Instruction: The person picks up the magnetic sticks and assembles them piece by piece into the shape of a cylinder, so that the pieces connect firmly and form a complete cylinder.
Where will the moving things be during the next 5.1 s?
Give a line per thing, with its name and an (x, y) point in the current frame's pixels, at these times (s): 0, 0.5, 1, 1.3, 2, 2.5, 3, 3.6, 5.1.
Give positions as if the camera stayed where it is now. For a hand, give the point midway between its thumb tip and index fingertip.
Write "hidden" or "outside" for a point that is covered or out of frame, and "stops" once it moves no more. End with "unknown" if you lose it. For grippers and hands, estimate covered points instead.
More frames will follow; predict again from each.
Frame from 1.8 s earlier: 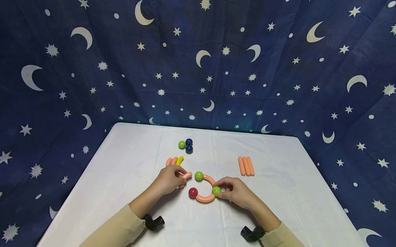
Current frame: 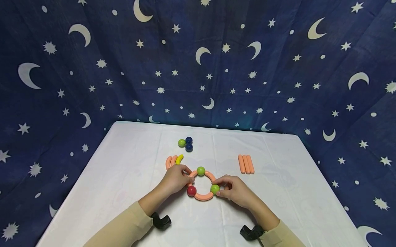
curved pink magnetic stick: (192, 176) (191, 177) (191, 177) (191, 177) (191, 178) (190, 178) (193, 173) (198, 170) (199, 172)
left hand: (194, 179) (192, 179) (192, 180) (191, 182) (192, 182) (194, 183) (194, 178) (193, 172) (189, 188)
right hand: (215, 190) (215, 189) (214, 190) (214, 190) (218, 182) (215, 181) (216, 180) (217, 178) (212, 176)

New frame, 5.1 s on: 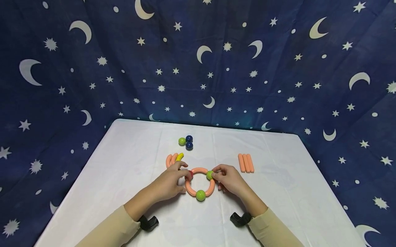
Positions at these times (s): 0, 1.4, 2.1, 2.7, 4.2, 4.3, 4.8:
left hand: (190, 187) (192, 191) (209, 184) (210, 185) (192, 173) (191, 173) (188, 174)
right hand: (212, 175) (215, 181) (215, 185) (215, 185) (213, 175) (214, 175) (232, 169)

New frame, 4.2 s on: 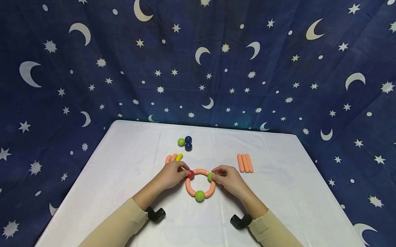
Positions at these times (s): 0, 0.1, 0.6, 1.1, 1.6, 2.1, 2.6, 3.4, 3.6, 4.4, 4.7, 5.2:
straight pink magnetic stick: (249, 163) (249, 163) (249, 163) (249, 163) (251, 166) (252, 163) (232, 164) (215, 168) stops
right hand: (212, 176) (213, 175) (231, 169) (252, 161) (252, 166) (254, 163) (233, 165) (216, 169) (216, 169) (219, 168) (231, 165) (247, 159)

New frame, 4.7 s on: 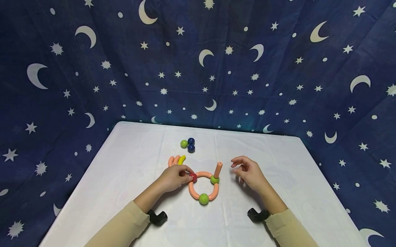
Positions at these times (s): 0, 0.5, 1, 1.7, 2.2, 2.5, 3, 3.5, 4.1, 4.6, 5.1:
ring of magnetic balls and curved pink sticks: (204, 187) (204, 187) (204, 187) (204, 187) (204, 187) (206, 185) (209, 184) (210, 185) (212, 186) stops
curved pink magnetic stick: (204, 174) (204, 174) (204, 174) (202, 174) (201, 175) (200, 173) (199, 174) (200, 177) (201, 179) (202, 181) (202, 182)
straight pink magnetic stick: (218, 170) (218, 170) (218, 170) (216, 168) (215, 168) (213, 164) stops
straight pink magnetic stick: (248, 166) (248, 166) (249, 168) (251, 171) (252, 167) (248, 168) (233, 175) (227, 180) (229, 180) stops
left hand: (194, 178) (194, 178) (194, 178) (194, 181) (193, 182) (194, 183) (197, 188) (199, 191) (201, 193) (203, 195) (203, 177)
right hand: (234, 167) (250, 161) (250, 165) (253, 173) (253, 168) (250, 169) (234, 177) (228, 183) (229, 183) (240, 174) (247, 164)

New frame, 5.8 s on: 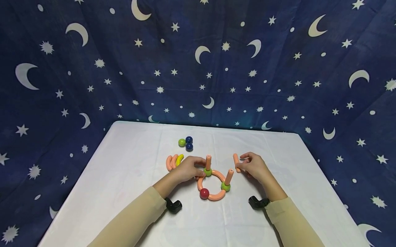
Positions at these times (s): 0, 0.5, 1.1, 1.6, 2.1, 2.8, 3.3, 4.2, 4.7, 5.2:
curved pink magnetic stick: (200, 182) (199, 190) (196, 189) (200, 189) (203, 193) stops
straight pink magnetic stick: (209, 163) (203, 168) (195, 168) (194, 169) (196, 173) stops
straight pink magnetic stick: (229, 178) (226, 176) (218, 166) (216, 162) stops
straight pink magnetic stick: (237, 163) (235, 162) (234, 160) (234, 164) (229, 176) (221, 184) stops
left hand: (210, 171) (207, 177) (198, 176) (197, 177) (197, 181) stops
right hand: (240, 162) (239, 165) (237, 163) (234, 167) (229, 179) (222, 188) (222, 188) (220, 165) stops

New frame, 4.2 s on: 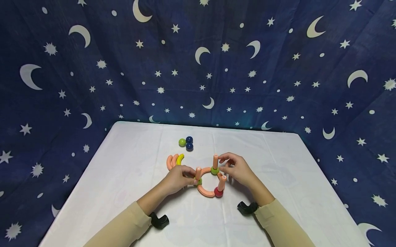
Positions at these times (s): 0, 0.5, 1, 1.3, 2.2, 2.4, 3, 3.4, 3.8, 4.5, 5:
green magnetic ball: (183, 143) (183, 143) (183, 143) (183, 143) (183, 143) (183, 143) (183, 142) (182, 143) (183, 143) (200, 142) (217, 149)
left hand: (200, 181) (200, 181) (200, 181) (200, 181) (198, 180) (194, 174) (183, 145) (183, 141) (184, 143) (202, 143) (218, 149)

